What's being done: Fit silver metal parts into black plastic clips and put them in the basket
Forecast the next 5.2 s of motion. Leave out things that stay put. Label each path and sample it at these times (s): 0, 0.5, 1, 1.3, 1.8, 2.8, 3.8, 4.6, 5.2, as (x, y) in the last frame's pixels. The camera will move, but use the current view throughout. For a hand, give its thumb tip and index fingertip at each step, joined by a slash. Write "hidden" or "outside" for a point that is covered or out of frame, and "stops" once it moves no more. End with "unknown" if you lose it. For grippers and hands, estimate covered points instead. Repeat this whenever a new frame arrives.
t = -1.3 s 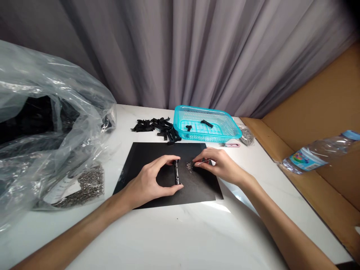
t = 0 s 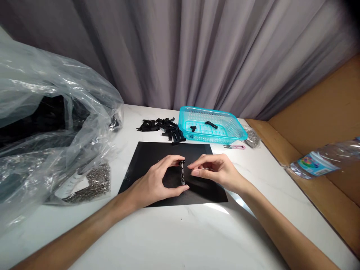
thin pick tool: hidden hidden hidden hidden hidden (200, 180) hidden (191, 192) hidden
right hand: (193, 174)/(189, 169) (195, 171)/(189, 169) (193, 170)/(191, 167) (193, 166)/(191, 167) (189, 166)/(187, 167) (192, 166)/(188, 164) (191, 170)/(183, 165) (189, 170)/(181, 168) (191, 166)/(185, 165)

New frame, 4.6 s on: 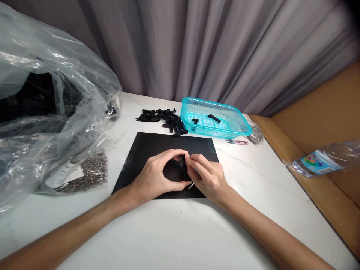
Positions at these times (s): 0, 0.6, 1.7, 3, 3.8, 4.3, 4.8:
thin pick tool: (192, 185) hidden hidden hidden (195, 171) (196, 172) (196, 174)
left hand: (186, 178)/(189, 154) (186, 179)/(186, 153) (188, 182)/(187, 158) (189, 186)/(187, 160) stops
right hand: (190, 163)/(181, 161) (192, 158)/(186, 157) (188, 156)/(190, 156) (189, 159)/(188, 160) (194, 161)/(184, 164) (192, 161)/(185, 161) (197, 163)/(187, 164)

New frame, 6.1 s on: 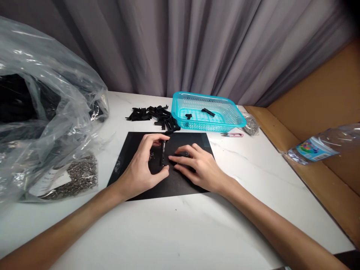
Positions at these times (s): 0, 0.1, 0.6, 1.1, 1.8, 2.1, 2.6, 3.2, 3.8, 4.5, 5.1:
black plastic clip: (163, 153) (164, 152) (162, 148) (171, 161) (174, 167) stops
thin pick tool: hidden hidden (179, 171) (188, 164) (190, 154) (190, 155) (191, 155) hidden hidden (184, 159) hidden
left hand: (167, 164)/(169, 141) (171, 163)/(165, 139) (170, 157)/(159, 137) (177, 174)/(174, 149) (178, 180)/(177, 157) (179, 181)/(178, 157) (179, 184)/(178, 159) stops
right hand: (177, 166)/(170, 158) (175, 170)/(168, 162) (171, 173)/(173, 168) (186, 157)/(181, 159) (189, 155)/(184, 157) (191, 154)/(188, 154) (188, 157)/(187, 159) (183, 156)/(183, 157) (176, 160)/(177, 159) (181, 159)/(180, 162) (183, 161)/(177, 165)

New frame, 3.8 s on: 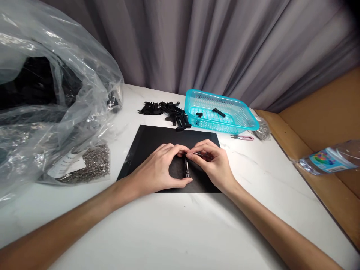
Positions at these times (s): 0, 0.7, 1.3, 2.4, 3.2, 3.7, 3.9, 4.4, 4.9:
thin pick tool: hidden (195, 155) hidden hidden hidden (199, 149) (196, 150) (193, 153) (212, 145)
right hand: (188, 155)/(188, 154) (191, 155)/(191, 157) (194, 157)/(187, 160) (194, 150)/(194, 150) (193, 143)/(191, 147) (202, 145)/(198, 150) (197, 148)/(193, 151) (195, 151)/(191, 154) (208, 140)/(205, 150)

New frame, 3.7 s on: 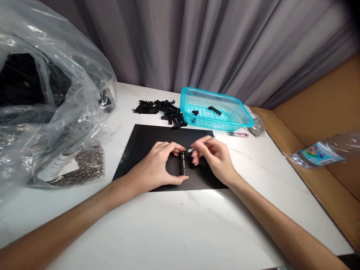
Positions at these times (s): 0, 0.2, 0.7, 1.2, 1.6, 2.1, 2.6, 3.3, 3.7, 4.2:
black plastic clip: (183, 164) (183, 163) (183, 164) (183, 163) (181, 164) (209, 122) (206, 118) (210, 117) stops
black plastic clip: hidden hidden hidden hidden (171, 126) (171, 126) (171, 126) (168, 130) (167, 150) (169, 138)
thin pick tool: (195, 148) (192, 149) (189, 151) (208, 143) hidden hidden hidden hidden (187, 138) (185, 151)
left hand: (185, 177)/(183, 154) (185, 177)/(183, 154) (186, 177)/(185, 155) (184, 177)/(184, 154) (182, 178)/(184, 152) (173, 151)/(169, 131) (149, 132)/(154, 135) (156, 139)/(158, 135) (175, 156)/(174, 143) (181, 158)/(180, 158)
right hand: (197, 143)/(194, 149) (193, 146)/(190, 150) (191, 149)/(187, 153) (203, 138)/(201, 148) (188, 152)/(186, 150) (204, 122)/(205, 110) (206, 112)/(205, 121) (170, 137)/(170, 135) (195, 128)/(179, 137) (192, 137)/(177, 145)

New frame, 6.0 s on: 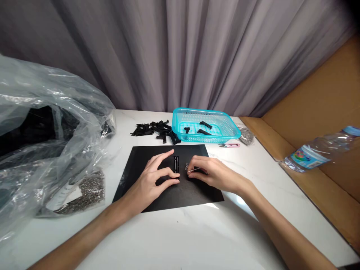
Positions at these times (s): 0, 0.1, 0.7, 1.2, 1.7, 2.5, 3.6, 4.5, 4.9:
black plastic clip: (177, 164) (175, 165) (172, 169) (172, 174) (164, 174) (169, 174) (177, 176) (178, 178) (179, 180)
thin pick tool: (194, 170) (195, 169) (190, 170) (192, 168) (189, 169) (188, 167) (189, 168) (191, 163) (188, 172)
left hand: (176, 179)/(177, 180) (176, 180)/(176, 180) (178, 182)/(174, 155) (181, 188)/(168, 166) (176, 171)/(178, 175) (180, 183)/(172, 167) (184, 191)/(180, 163) (186, 195)/(182, 166) (185, 195)/(182, 168)
right hand: (190, 173)/(189, 176) (191, 172)/(191, 174) (188, 172)/(185, 176) (186, 171)/(184, 172) (180, 173)/(184, 174) (183, 173)/(185, 168) (184, 170)/(185, 173) (186, 166)/(184, 166) (187, 167)/(181, 172)

